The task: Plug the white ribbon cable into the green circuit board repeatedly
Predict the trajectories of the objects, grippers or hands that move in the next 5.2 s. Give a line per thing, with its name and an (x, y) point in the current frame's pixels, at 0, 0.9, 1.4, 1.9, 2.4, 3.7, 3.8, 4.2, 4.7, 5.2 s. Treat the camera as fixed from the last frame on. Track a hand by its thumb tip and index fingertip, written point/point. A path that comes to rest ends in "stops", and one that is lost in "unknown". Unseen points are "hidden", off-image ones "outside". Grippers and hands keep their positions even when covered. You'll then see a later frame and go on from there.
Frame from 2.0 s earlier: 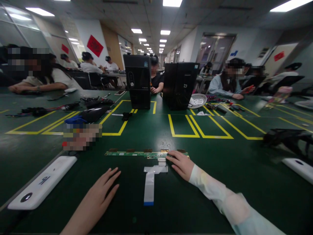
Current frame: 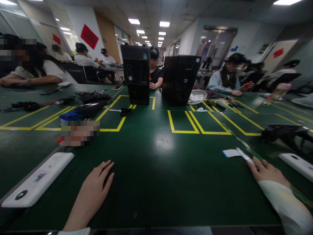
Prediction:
white ribbon cable: hidden (231, 157) (179, 162) (134, 179) (131, 187) stops
long green circuit board: hidden (254, 154) (254, 154) (254, 154) (254, 154) (247, 152) (246, 151) (237, 159) (234, 157) (206, 145)

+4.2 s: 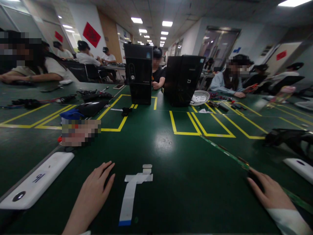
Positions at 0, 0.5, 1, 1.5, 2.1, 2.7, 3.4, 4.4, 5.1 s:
white ribbon cable: (131, 190) (131, 190) (131, 190) (131, 190) (131, 190) (131, 190) (161, 165) (163, 165) (164, 165)
long green circuit board: (242, 164) (239, 162) (210, 148) (175, 146) (147, 151) stops
left hand: (114, 176)/(113, 164) (114, 176)/(114, 164) (114, 176)/(113, 164) (114, 175)/(113, 164) (114, 176)/(114, 164) (129, 183)/(136, 169) (165, 185)/(166, 165) (166, 179)/(166, 163) (167, 177)/(167, 162)
right hand: (250, 179)/(249, 169) (253, 183)/(256, 175) (233, 162)/(231, 154) (201, 156)/(196, 148) (171, 163)/(169, 154) (172, 164)/(168, 153) (172, 165)/(167, 155) stops

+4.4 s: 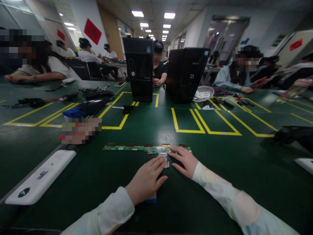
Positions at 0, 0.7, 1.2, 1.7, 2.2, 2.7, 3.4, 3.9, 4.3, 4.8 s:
white ribbon cable: (164, 163) (165, 164) (167, 162) (152, 173) (155, 174) (197, 189) (241, 169) (245, 164) (249, 160) (202, 154)
long green circuit board: (147, 149) (148, 149) (147, 150) (147, 150) (148, 151) (190, 160) (258, 165) (264, 161) (269, 158) (269, 158)
left hand: (167, 178)/(167, 161) (168, 176)/(168, 160) (170, 176)/(170, 160) (119, 183)/(120, 168) (118, 176)/(118, 163) stops
right hand: (174, 163)/(168, 153) (174, 164)/(168, 154) (173, 163)/(168, 153) (172, 163)/(164, 157) (166, 174)/(160, 160) (214, 191)/(205, 175) (258, 190)/(253, 181) unknown

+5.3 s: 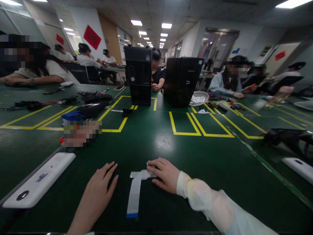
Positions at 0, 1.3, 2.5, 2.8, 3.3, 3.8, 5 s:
white ribbon cable: (136, 186) (134, 191) (134, 191) (134, 191) (134, 191) (134, 191) (144, 180)
long green circuit board: (258, 157) (261, 161) (227, 155) (221, 154) (190, 153) (160, 155) (148, 154)
left hand: (117, 177)/(117, 165) (117, 177)/(116, 165) (117, 176)/(117, 164) (117, 176)/(116, 164) (117, 177)/(116, 164) (117, 176)/(116, 164) (140, 186)/(145, 172)
right hand: (153, 181)/(147, 168) (240, 146)/(249, 146) unknown

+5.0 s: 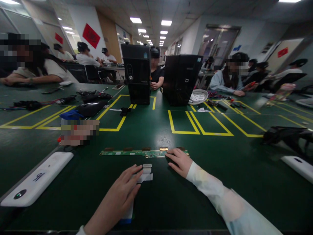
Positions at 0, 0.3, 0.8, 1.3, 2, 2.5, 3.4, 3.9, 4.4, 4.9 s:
white ribbon cable: (142, 179) (153, 174) (156, 169) stops
left hand: (137, 185)/(142, 171) (155, 188)/(157, 170) (167, 184)/(164, 165) (168, 184)/(164, 166) (168, 180)/(165, 165) (167, 179)/(165, 165) stops

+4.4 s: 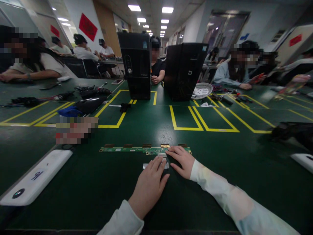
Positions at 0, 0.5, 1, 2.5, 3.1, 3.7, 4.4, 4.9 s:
white ribbon cable: (157, 166) (157, 166) (151, 178) (151, 178) (155, 185) (205, 185) (231, 159) (242, 148)
long green circuit board: (145, 150) (146, 150) (146, 151) (146, 149) (148, 155) (209, 163) (241, 150) (257, 144)
left hand: (167, 174)/(167, 161) (168, 176)/(167, 161) (138, 181)/(139, 166) (114, 177)/(114, 163) (116, 172)/(116, 161) stops
right hand: (171, 164)/(165, 152) (172, 160)/(165, 152) (177, 158)/(166, 152) (180, 168)/(169, 161) (171, 179)/(163, 167) (226, 190)/(217, 174) unknown

